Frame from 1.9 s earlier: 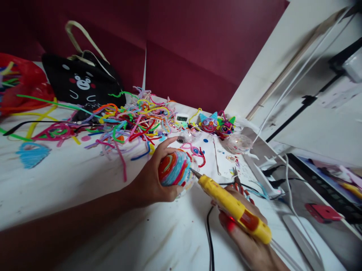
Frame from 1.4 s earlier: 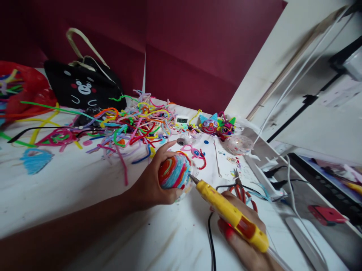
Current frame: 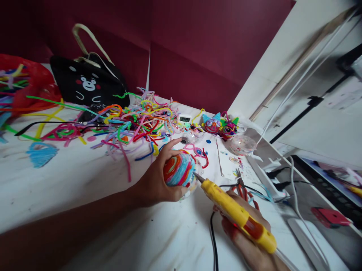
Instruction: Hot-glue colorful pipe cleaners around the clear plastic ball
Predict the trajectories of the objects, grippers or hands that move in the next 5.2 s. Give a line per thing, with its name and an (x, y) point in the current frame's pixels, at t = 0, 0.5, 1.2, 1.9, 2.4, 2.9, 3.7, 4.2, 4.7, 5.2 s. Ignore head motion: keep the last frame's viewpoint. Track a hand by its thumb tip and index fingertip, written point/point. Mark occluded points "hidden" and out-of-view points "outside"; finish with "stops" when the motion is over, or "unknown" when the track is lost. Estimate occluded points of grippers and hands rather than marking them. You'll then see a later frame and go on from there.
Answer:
clear plastic ball wrapped in colorful pipe cleaners: (181, 172) (181, 171) (181, 171) (182, 173) (182, 173) (181, 172) (181, 170) (167, 149) (166, 148) (170, 155)
yellow hot glue gun: (235, 212) (235, 214) (234, 217) (239, 211) (239, 211) (237, 213) (241, 221) (213, 199) (206, 202) (206, 202)
left hand: (184, 192)/(181, 142) (183, 188)/(180, 140) (184, 190)/(181, 140) (183, 193)/(182, 141) (182, 194)/(181, 142) (184, 193)/(181, 141) (186, 188)/(180, 139) (175, 157)/(162, 125) (175, 157)/(162, 124) (176, 164)/(170, 132)

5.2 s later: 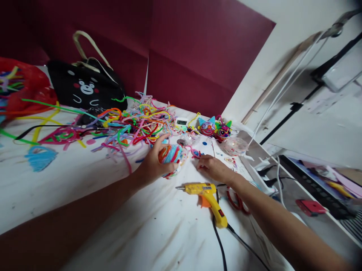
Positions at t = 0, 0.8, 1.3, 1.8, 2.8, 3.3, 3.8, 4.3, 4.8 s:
clear plastic ball wrapped in colorful pipe cleaners: (171, 157) (181, 166) (182, 168) (182, 170) (181, 170) (181, 172) (181, 171) (182, 172) (182, 174)
red pipe cleaner: (201, 156) (197, 171) (201, 174) (196, 178) (193, 178) (190, 179) (191, 183) (199, 178) (201, 179)
left hand: (177, 165)/(170, 135) (186, 181)/(184, 144) (185, 184)/(185, 145) (187, 186)/(185, 145) (185, 187)/(185, 146) (185, 188)/(185, 147) (183, 187)/(186, 146) stops
right hand: (195, 169)/(194, 167) (204, 173)/(197, 173) (199, 178)/(199, 177) (199, 179)/(199, 183) (192, 188)/(196, 185) (190, 187)/(196, 182) (198, 183)/(194, 183) stops

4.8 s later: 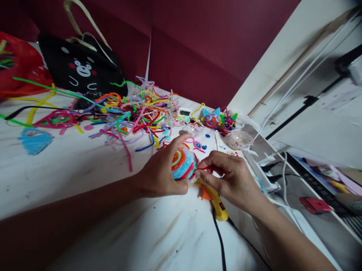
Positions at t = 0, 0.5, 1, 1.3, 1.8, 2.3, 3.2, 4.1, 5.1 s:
clear plastic ball wrapped in colorful pipe cleaners: (183, 164) (184, 164) (185, 168) (185, 170) (186, 171) (184, 168) (185, 154) (183, 157) (164, 145)
red pipe cleaner: (205, 170) (207, 168) (206, 167) (205, 169) (203, 167) (212, 182) (205, 184) (204, 184) (180, 126)
left hand: (182, 180)/(189, 136) (182, 180)/(191, 135) (181, 184)/(195, 137) (180, 185)/(196, 138) (180, 187)/(197, 140) (181, 185)/(195, 136) (187, 168)/(187, 133) (186, 168)/(185, 143) (166, 133)/(171, 133)
right hand: (200, 172)/(198, 174) (201, 172)/(201, 174) (200, 172)/(203, 174) (198, 176)/(203, 175) (197, 178)/(205, 168) (199, 167)/(200, 151) (197, 160)/(206, 146) (195, 161)/(198, 149) (218, 171)/(214, 178)

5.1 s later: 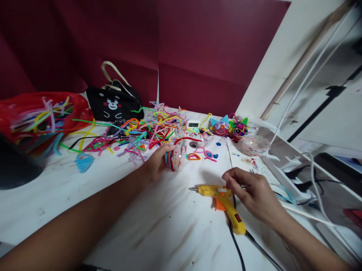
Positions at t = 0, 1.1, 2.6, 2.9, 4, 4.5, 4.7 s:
clear plastic ball wrapped in colorful pipe cleaners: (175, 157) (183, 161) (180, 154) (182, 157) (189, 165) stops
yellow hot glue gun: (221, 197) (221, 197) (234, 174) (256, 161) (246, 181) stops
red pipe cleaner: (187, 139) (193, 142) (199, 156) (202, 160) (211, 178) stops
left hand: (175, 147)/(180, 146) (177, 149)/(186, 153) (189, 164)/(180, 139) (190, 169)/(184, 143) (194, 181)/(193, 151) stops
right hand: (227, 178)/(225, 186) (228, 181)/(229, 190) (246, 188)/(243, 190) (256, 185)/(250, 175) (235, 192)/(239, 180) (235, 193)/(239, 180) (236, 195)/(240, 179)

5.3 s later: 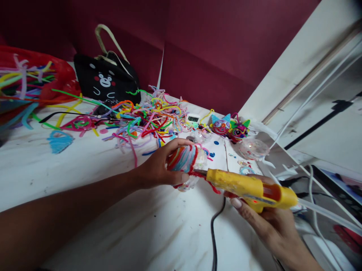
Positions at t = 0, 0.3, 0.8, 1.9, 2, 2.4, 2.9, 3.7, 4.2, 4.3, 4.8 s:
right hand: (233, 201)/(239, 185) (234, 200)/(236, 189) (233, 197)/(239, 187) (233, 199)/(236, 193) (232, 200)/(236, 186) (233, 201)/(233, 187) (235, 195)/(240, 199) (233, 204)/(238, 187) (235, 195)/(238, 188) (233, 196)/(235, 191) (234, 200)/(238, 187)

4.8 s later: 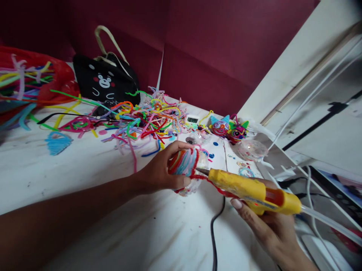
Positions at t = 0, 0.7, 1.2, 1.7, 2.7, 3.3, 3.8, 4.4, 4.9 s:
left hand: (191, 183)/(192, 152) (191, 184)/(192, 152) (191, 187)/(193, 153) (191, 188)/(193, 154) (191, 190)/(194, 155) (190, 191)/(194, 155) (190, 190)/(193, 155) (188, 190)/(193, 154) (189, 186)/(192, 153)
right hand: (233, 202)/(238, 189) (235, 202)/(238, 189) (235, 198)/(240, 193) (235, 197)/(242, 195) (235, 198)/(243, 186) (236, 196)/(238, 189) (236, 200)/(240, 189) (238, 200)/(241, 190) (238, 207)/(240, 195)

